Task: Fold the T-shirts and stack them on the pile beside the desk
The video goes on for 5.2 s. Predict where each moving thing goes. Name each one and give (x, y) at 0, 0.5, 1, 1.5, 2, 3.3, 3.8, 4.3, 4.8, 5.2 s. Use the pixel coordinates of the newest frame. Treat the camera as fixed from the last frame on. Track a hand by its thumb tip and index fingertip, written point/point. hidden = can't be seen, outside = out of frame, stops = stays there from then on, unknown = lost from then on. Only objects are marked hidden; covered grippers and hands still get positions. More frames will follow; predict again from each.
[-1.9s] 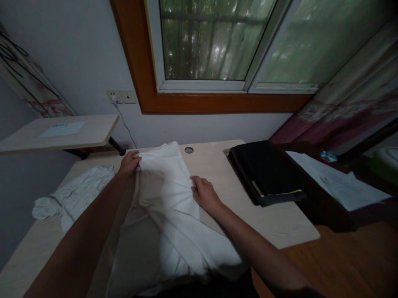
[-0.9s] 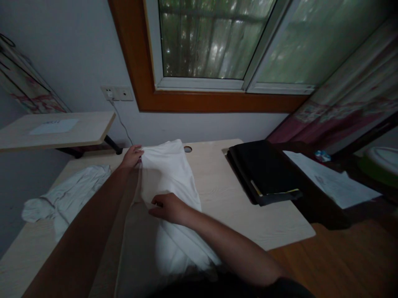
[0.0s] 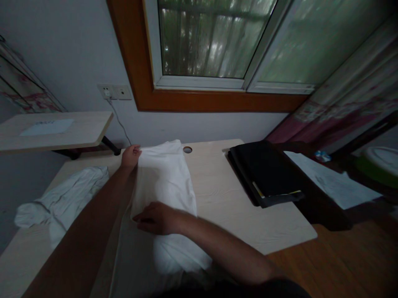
white T-shirt folded lengthwise: (162, 237) (162, 225) (163, 223) (163, 222) (163, 223) (164, 225) (166, 228) (174, 214) (177, 205) (179, 207)
left hand: (141, 152)/(141, 147) (159, 167)/(163, 159) (158, 160)/(160, 151) (154, 163)/(158, 155) (144, 183)/(147, 172) (138, 184)/(142, 178) (139, 198)/(143, 192) (149, 178)/(153, 174) (151, 164)/(156, 162) (154, 194)/(160, 185)
right hand: (138, 228)/(132, 224) (165, 188)/(160, 182) (166, 189)/(162, 178) (166, 189)/(162, 178) (164, 172)/(161, 162) (187, 183)/(185, 173) (192, 190)/(186, 190) (197, 174)/(192, 173) (194, 161)/(191, 159) (202, 185)/(199, 176)

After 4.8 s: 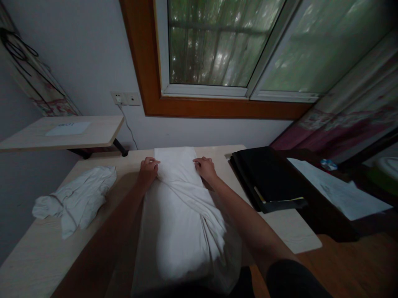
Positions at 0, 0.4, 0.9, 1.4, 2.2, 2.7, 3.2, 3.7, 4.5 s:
left hand: (157, 165)/(161, 163) (158, 193)/(164, 185) (160, 195)/(168, 187) (158, 189)/(164, 182) (169, 209)/(171, 188) (159, 235)/(164, 230) (153, 231)/(150, 253) (151, 265)/(146, 267) (150, 195)/(151, 191)
right hand: (197, 164)/(194, 162) (204, 187)/(202, 179) (198, 182)/(194, 180) (201, 179)/(199, 171) (197, 215)/(198, 213) (196, 193)/(193, 190) (203, 194)/(200, 185) (208, 212)/(202, 204) (204, 194)/(201, 185)

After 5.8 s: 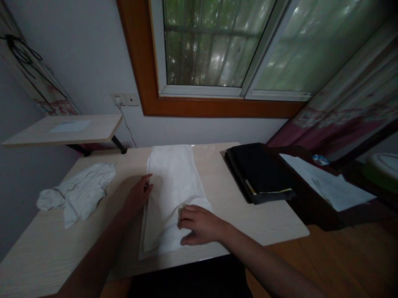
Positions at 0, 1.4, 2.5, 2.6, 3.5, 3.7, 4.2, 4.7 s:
left hand: (152, 185)/(152, 176) (146, 220)/(150, 217) (144, 248)/(145, 249) (143, 248)/(145, 249) (140, 232)/(148, 229) (144, 190)/(145, 187) (150, 167)/(148, 168) (153, 169)/(146, 160)
right hand: (182, 247)/(181, 230) (187, 240)/(184, 240) (196, 194)/(193, 187) (197, 195)/(193, 193) (201, 190)/(196, 185) (202, 191)/(197, 188) (203, 193)/(200, 191) (203, 195)/(200, 192)

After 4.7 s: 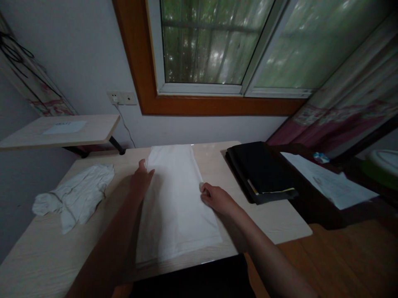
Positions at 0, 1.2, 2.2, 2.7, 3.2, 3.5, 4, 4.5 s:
left hand: (153, 170)/(145, 161) (164, 170)/(163, 162) (154, 174)/(150, 166) (150, 177)/(150, 169) (140, 181)/(144, 172) (135, 193)/(136, 184) (139, 207)/(141, 196) (133, 235)/(134, 236)
right hand: (204, 196)/(202, 193) (172, 194)/(173, 180) (193, 166)/(196, 158) (194, 170)/(192, 162) (192, 172)/(191, 167) stops

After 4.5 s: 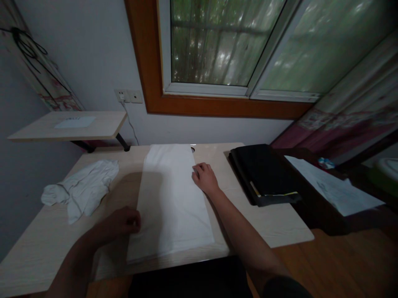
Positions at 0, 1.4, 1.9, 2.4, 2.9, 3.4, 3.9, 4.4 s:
white T-shirt folded lengthwise: (172, 195) (171, 195) (170, 195) (170, 195) (171, 196) (179, 200) (180, 204) (179, 204)
left hand: (136, 229)/(137, 229) (163, 158)/(161, 150) (150, 161)/(149, 154) (148, 176)/(149, 168) (143, 189)/(147, 183) (146, 200)/(148, 205) (143, 207)/(145, 213) (145, 198)/(151, 196)
right hand: (195, 173)/(193, 168) (194, 179)/(189, 169) (195, 178)/(192, 170) (194, 179)/(194, 170) (199, 185)/(194, 182) (209, 193)/(204, 194) (214, 203)/(210, 204) (207, 189)/(205, 179)

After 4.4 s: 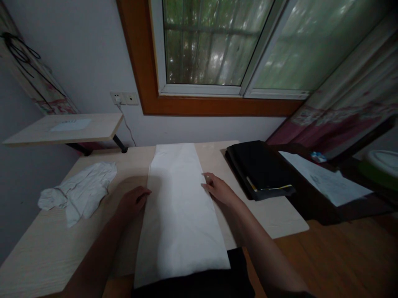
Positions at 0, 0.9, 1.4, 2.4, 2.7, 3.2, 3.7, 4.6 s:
left hand: (144, 197)/(150, 195) (148, 209)/(144, 216) (146, 195)/(150, 195) (148, 183)/(149, 180) (156, 174)/(152, 172) (154, 174)/(151, 171) (148, 180)/(150, 175) (151, 181)/(153, 182)
right hand: (205, 186)/(203, 176) (209, 193)/(206, 189) (205, 185)/(203, 178) (203, 185)/(200, 178) (202, 184)/(200, 177) (203, 185)/(199, 178) (205, 187)/(199, 183) (194, 183)/(192, 184)

